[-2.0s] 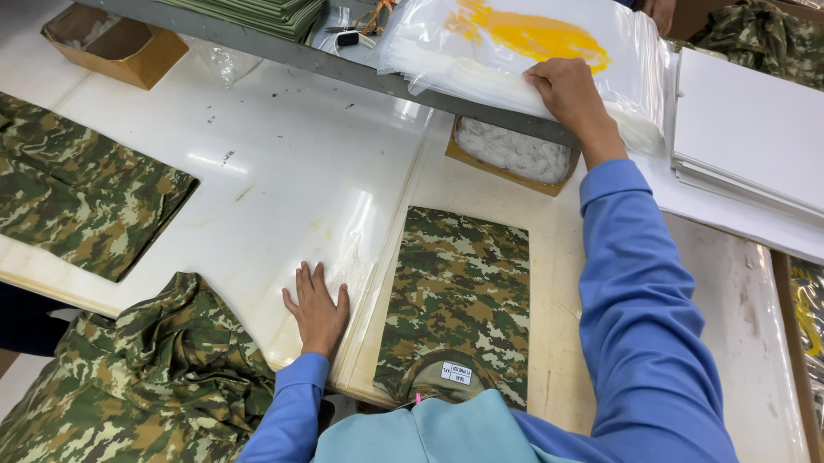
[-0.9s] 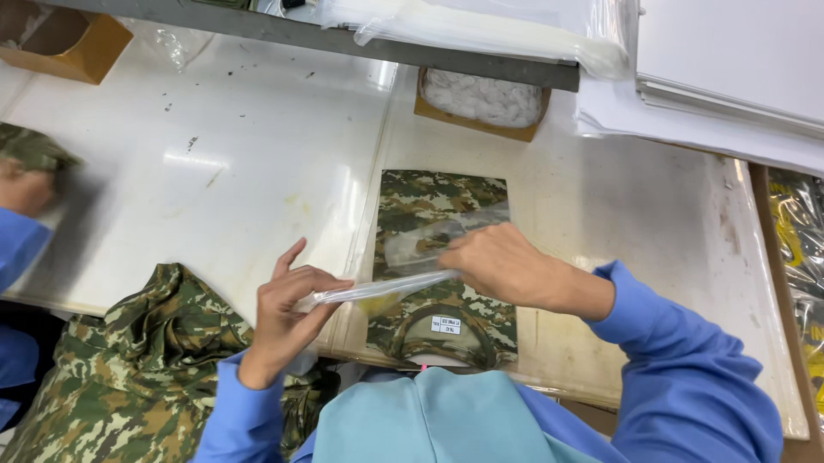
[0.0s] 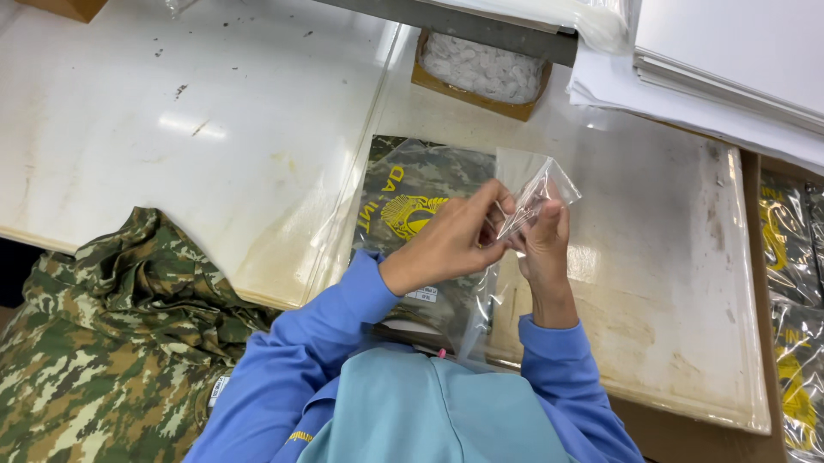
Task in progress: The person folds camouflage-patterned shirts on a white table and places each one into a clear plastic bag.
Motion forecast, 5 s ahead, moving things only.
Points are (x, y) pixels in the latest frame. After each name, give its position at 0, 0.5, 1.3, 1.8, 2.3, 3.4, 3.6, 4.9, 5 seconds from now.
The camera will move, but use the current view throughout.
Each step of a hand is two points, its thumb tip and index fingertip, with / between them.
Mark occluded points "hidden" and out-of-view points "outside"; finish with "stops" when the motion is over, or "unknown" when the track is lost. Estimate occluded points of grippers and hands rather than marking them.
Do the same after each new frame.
folded camouflage shirt: (418, 219) (418, 219) (418, 219) (418, 219) (418, 219) (418, 219) (418, 219) (403, 189) (397, 191)
clear plastic bag with yellow emblem: (425, 219) (411, 202) (401, 107) hidden hidden (455, 82) (457, 79) (446, 85) (442, 85)
left hand: (507, 261)/(510, 220) (481, 197)/(466, 199) (412, 64)/(427, 77) unknown
right hand: (556, 201)/(519, 206) (479, 210)/(489, 207) (523, 143)/(527, 129) unknown

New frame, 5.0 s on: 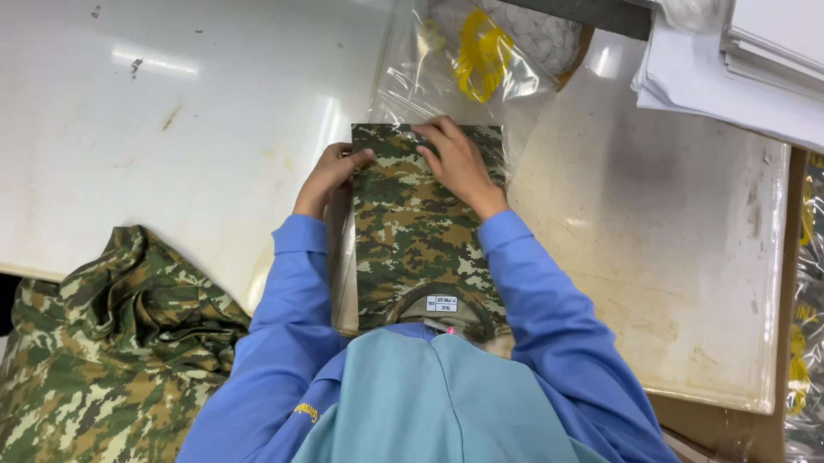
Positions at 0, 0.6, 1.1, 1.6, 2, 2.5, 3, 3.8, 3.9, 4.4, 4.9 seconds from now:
folded camouflage shirt: (430, 228) (433, 235) (448, 232) (448, 236) (455, 246) (461, 242) (466, 245) (456, 244) (455, 246) (450, 235) (452, 230)
clear plastic bag with yellow emblem: (474, 67) (496, 90) (512, 91) (492, 90) (469, 103) (472, 114) (484, 131) (475, 150) (472, 152) (462, 133) (458, 133)
left hand: (375, 155)/(358, 156) (413, 145)/(417, 137) (421, 146)/(427, 138) (406, 152)/(400, 145) (387, 202)/(391, 196) (419, 178)/(411, 171) (427, 192)/(417, 179) (407, 221)/(405, 196) (402, 222)/(401, 197) (407, 234)/(384, 197) (379, 229)/(377, 225)
right hand: (421, 156)/(416, 141) (399, 102)/(398, 105) (441, 119)/(435, 114) (417, 164)/(411, 165) (429, 212)/(421, 204) (537, 182)/(540, 181) (551, 214)/(557, 201) (532, 254)/(538, 245) (536, 255)/(540, 246) (525, 243)/(531, 232) (522, 262)/(525, 240)

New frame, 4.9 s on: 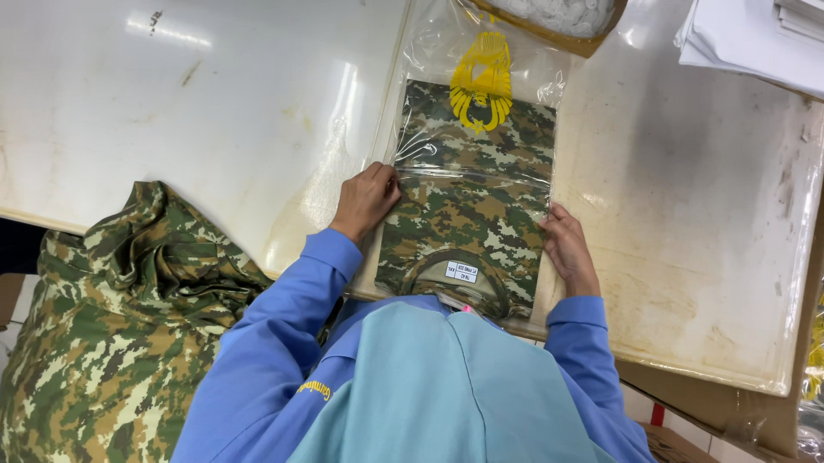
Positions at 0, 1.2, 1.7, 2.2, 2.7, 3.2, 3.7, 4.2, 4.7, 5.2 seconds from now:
folded camouflage shirt: (469, 199) (471, 210) (472, 201) (472, 166) (466, 186) (444, 188) (443, 213) (448, 207) (446, 210) (447, 214)
clear plastic bag with yellow emblem: (480, 93) (474, 184) (473, 201) (477, 170) (468, 192) (450, 199) (447, 221) stops
left hand: (396, 192)/(393, 188) (383, 300)/(393, 288) (382, 321)/(396, 314) (432, 309)/(455, 301) (448, 347)/(467, 349) (435, 362)/(454, 364) (373, 171)/(363, 129) (376, 180)/(367, 153) (381, 182)/(373, 155) (401, 184)/(395, 142)
right hand: (540, 230)/(544, 208) (534, 332)/(524, 329) (532, 325)/(537, 308) (531, 303)/(509, 301) (497, 309)/(503, 303) (477, 297)/(487, 299) (543, 334)/(542, 318) (599, 305)/(582, 304) (533, 355)/(537, 352) (563, 258)/(598, 240)

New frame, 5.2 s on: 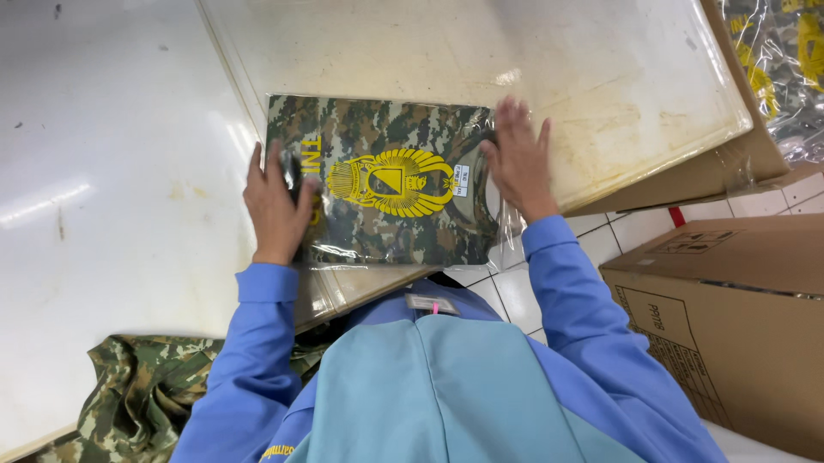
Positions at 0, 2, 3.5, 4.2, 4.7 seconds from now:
folded camouflage shirt: (384, 180) outside hidden hidden hidden
clear plastic bag with yellow emblem: (391, 180) outside hidden hidden hidden
loose camouflage shirt: (148, 399) hidden (299, 459) outside outside
left hand: (309, 182)/(275, 149) (494, 162)/(457, 140) (377, 361)/(359, 366) (326, 459)/(299, 445) outside
right hand: (490, 144)/(508, 107) outside (222, 288)/(215, 288) (301, 433)/(306, 421) (200, 394)/(220, 382)

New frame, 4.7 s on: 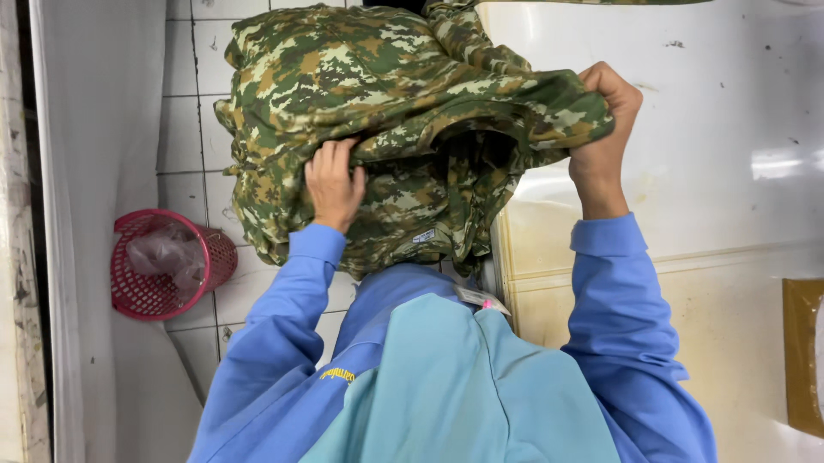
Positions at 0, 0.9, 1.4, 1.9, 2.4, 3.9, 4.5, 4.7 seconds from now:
loose camouflage shirt: (406, 96) outside outside (649, 389) (629, 394) (681, 441) (645, 449) (639, 441)
left hand: (356, 173)/(354, 148) outside outside (509, 323)/(487, 314) (613, 305)/(643, 302) (630, 318)/(639, 278) (507, 256)/(492, 260) (509, 258)/(494, 263)

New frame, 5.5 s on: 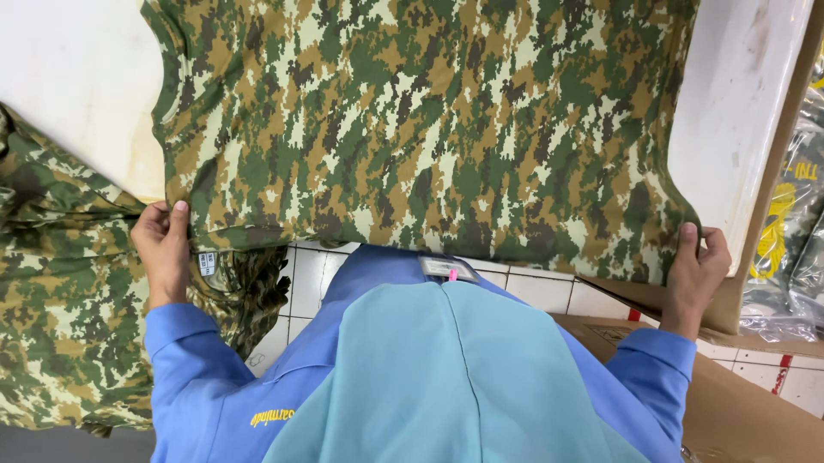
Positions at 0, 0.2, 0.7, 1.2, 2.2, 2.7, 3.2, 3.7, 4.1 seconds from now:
loose camouflage shirt: (418, 116) (424, 117) (439, 93) (433, 86) (429, 92) (413, 93) (405, 91) (407, 73) (407, 73)
left hand: (182, 210)/(183, 216) (183, 216)/(180, 218) (202, 9)/outside outside (205, 151)/(178, 108) (184, 197)/(177, 203) (159, 209)/(111, 200) (158, 156)/(125, 163) (153, 152)/(124, 159)
right hand: (692, 230)/(687, 253) (660, 240)/(663, 250) (626, 56)/(647, 27) outside (655, 185)/(691, 174) (666, 224)/(686, 223) (652, 62)/(679, 36) outside outside

